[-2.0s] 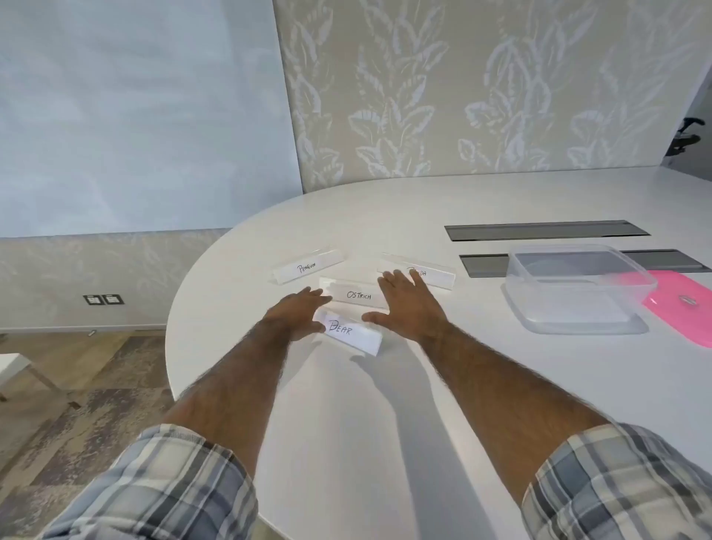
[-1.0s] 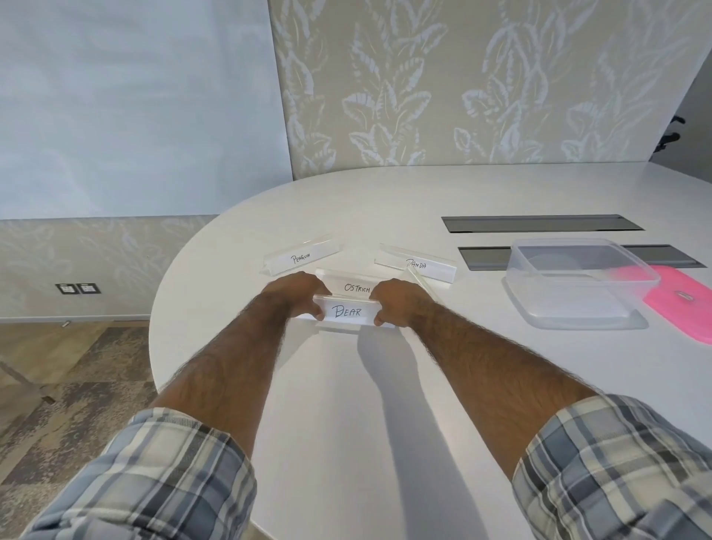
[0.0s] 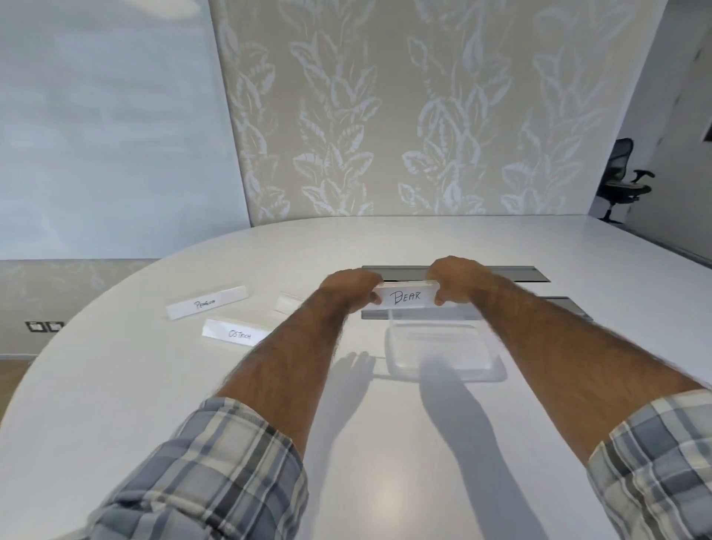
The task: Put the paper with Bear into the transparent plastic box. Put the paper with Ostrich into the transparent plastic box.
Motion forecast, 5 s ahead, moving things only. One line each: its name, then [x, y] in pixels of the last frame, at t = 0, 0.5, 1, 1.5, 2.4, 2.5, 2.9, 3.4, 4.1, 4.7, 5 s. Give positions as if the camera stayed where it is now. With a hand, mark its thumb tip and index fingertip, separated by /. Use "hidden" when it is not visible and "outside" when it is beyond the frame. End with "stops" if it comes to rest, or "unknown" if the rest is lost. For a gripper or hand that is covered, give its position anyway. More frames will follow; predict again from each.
paper name card labeled Bear: [405, 296] [444, 304] [440, 317] [438, 326] stops
left hand: [375, 300]/[377, 289] [414, 304]/[414, 298] [412, 316]/[412, 309] [412, 323]/[410, 312] [413, 303]/[412, 301] [403, 292]/[402, 295] [303, 290]/[301, 291] [205, 318]/[210, 304] [222, 335]/[231, 313] [209, 335]/[220, 322] [206, 330]/[219, 320]
right hand: [437, 303]/[431, 276] [479, 300]/[471, 292] [474, 307]/[464, 305] [472, 320]/[461, 313] [455, 313]/[453, 303] [447, 307]/[446, 299] [387, 298]/[389, 292] [281, 321]/[292, 308] [248, 338]/[267, 320] [260, 335]/[263, 324] [260, 329]/[263, 319]

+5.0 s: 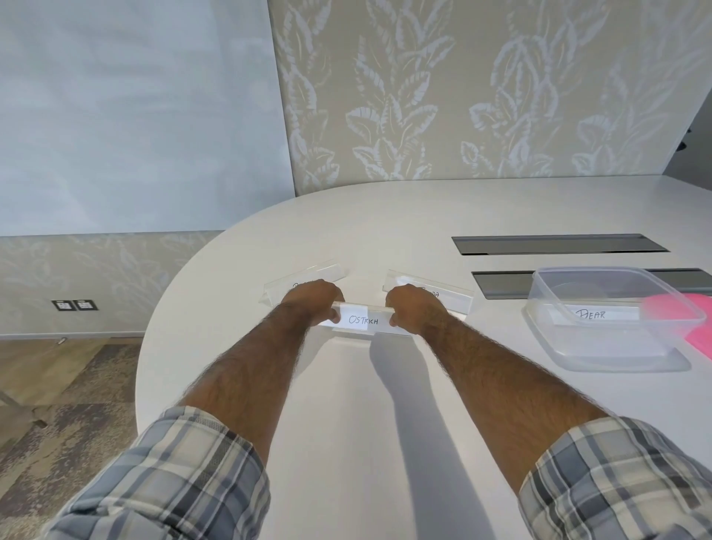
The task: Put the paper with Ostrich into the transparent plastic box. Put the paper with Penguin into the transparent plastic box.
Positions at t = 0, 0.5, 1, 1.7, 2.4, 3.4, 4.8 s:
paper name card labeled Ostrich: [364, 320] [413, 292] [566, 263] [638, 305] [628, 326] [622, 336] hidden
left hand: [333, 319]/[341, 306] [381, 290]/[386, 277] [529, 265]/[525, 246] [599, 305]/[590, 285] [583, 314]/[572, 303] [587, 313]/[578, 309] [297, 285]/[282, 258]
right hand: [400, 317]/[395, 305] [455, 290]/[447, 276] [608, 265]/[593, 244] [680, 307]/[665, 289] [672, 305]/[687, 309] [647, 314]/[656, 308] [349, 259]/[360, 241]

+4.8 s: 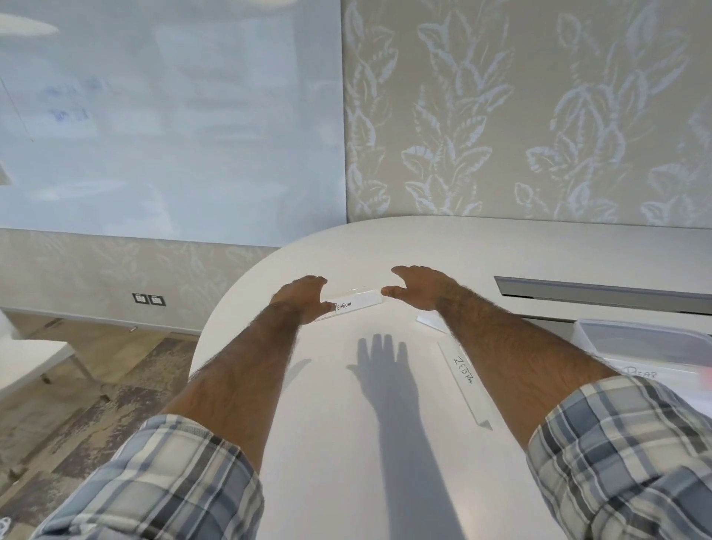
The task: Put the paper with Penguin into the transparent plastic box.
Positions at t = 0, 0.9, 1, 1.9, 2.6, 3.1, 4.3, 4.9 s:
paper name card labeled Penguin: [347, 303] [344, 303] [344, 303] [342, 317] [425, 293] [578, 311] [666, 353] [659, 368]
left hand: [334, 304]/[324, 279] [329, 309]/[328, 297] [327, 311]/[326, 299] [319, 318]/[322, 307] [394, 294]/[401, 282] [543, 313]/[545, 297] [617, 347]/[617, 334] [613, 358]/[610, 342]
right hand: [384, 287]/[396, 271] [363, 287]/[365, 274] [363, 289]/[364, 273] [371, 313]/[367, 303] [460, 292]/[456, 279] [627, 310]/[618, 295] outside/[707, 340] outside/[703, 354]

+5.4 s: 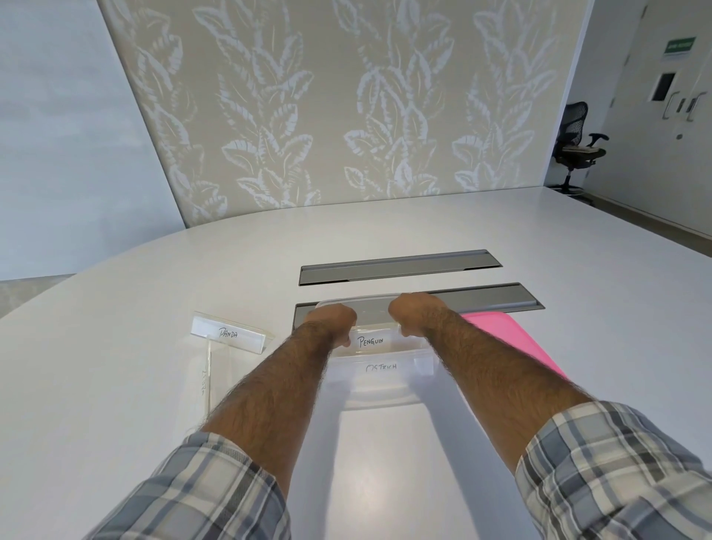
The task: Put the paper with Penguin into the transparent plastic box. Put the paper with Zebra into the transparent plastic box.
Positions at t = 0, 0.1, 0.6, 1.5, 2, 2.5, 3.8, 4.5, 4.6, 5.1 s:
paper name card labeled Zebra: [208, 385] [208, 385] [208, 385] [208, 385] [208, 385] [202, 402] [176, 392] [188, 381] [195, 376] [247, 349]
left hand: [343, 340]/[347, 323] [343, 342]/[346, 326] [347, 343]/[349, 324] [197, 332]/[234, 328] [182, 403]/[211, 366] [188, 404]/[200, 373] [137, 395]/[159, 366] [151, 384]/[174, 359] [157, 381]/[178, 358] [213, 357]/[224, 336]
right hand: [415, 323]/[410, 320] [413, 324]/[409, 320] [410, 322]/[406, 319] [292, 316]/[301, 314] [222, 362]/[237, 355] [201, 396]/[225, 383] [182, 407]/[205, 379] [208, 391]/[222, 361] [215, 388]/[229, 358] [281, 353]/[285, 322]

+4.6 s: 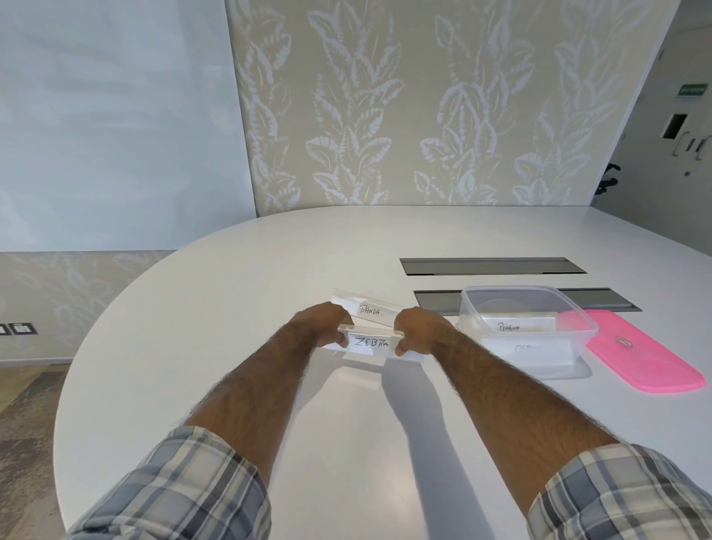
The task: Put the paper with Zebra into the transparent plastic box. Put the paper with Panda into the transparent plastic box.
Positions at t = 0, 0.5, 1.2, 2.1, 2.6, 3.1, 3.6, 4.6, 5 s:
paper name card labeled Zebra: [372, 342] [436, 318] [546, 313] [529, 327] [525, 340] [529, 345] stops
left hand: [342, 344]/[351, 326] [414, 323]/[414, 307] [526, 316]/[523, 300] [510, 326]/[506, 316] [504, 330]/[499, 326] [501, 328]/[498, 331] [494, 295]/[490, 302] [343, 291]/[340, 268] [340, 294]/[344, 274]
right hand: [399, 353]/[399, 329] [476, 324]/[469, 298] [588, 321]/[577, 296] [567, 330]/[555, 311] [561, 334]/[565, 326] [563, 336]/[578, 327] [551, 312]/[567, 308] [407, 291]/[417, 276] [401, 292]/[405, 276]

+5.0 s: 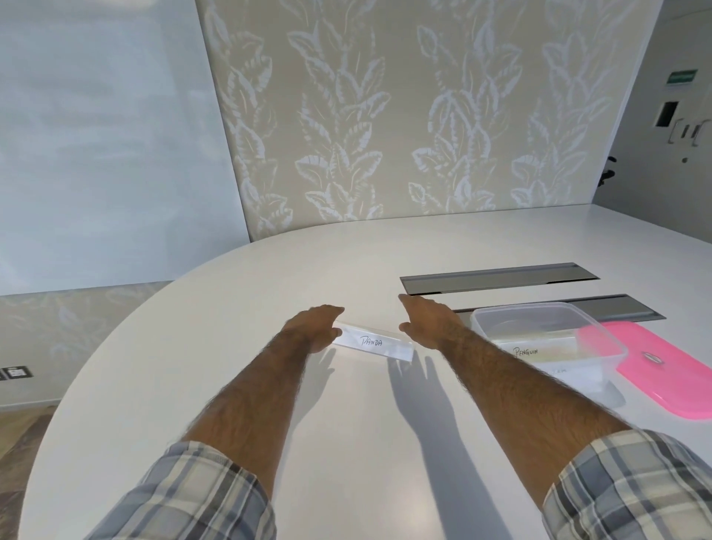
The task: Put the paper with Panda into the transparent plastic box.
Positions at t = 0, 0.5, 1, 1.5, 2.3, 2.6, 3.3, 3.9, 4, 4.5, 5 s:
paper name card labeled Panda: [372, 342] [372, 343] [372, 347] [374, 352] [448, 318] [513, 303] [576, 308] [551, 318] [545, 322] [536, 333] [532, 342]
left hand: [337, 329]/[341, 306] [349, 339]/[352, 316] [348, 346]/[350, 334] [347, 352]/[352, 339] [419, 321]/[420, 305] [484, 308]/[480, 293] [551, 311]/[541, 292] [527, 320]/[518, 304] [522, 323]/[514, 307] [512, 335]/[507, 321] [509, 342]/[503, 329]
right hand: [404, 323]/[407, 303] [400, 341]/[403, 329] [404, 343]/[397, 335] [408, 348]/[400, 339] [492, 311]/[477, 299] [560, 297]/[543, 285] [622, 302]/[601, 289] [592, 311]/[575, 300] [587, 314]/[570, 305] [578, 324]/[559, 316] [571, 331]/[555, 325]

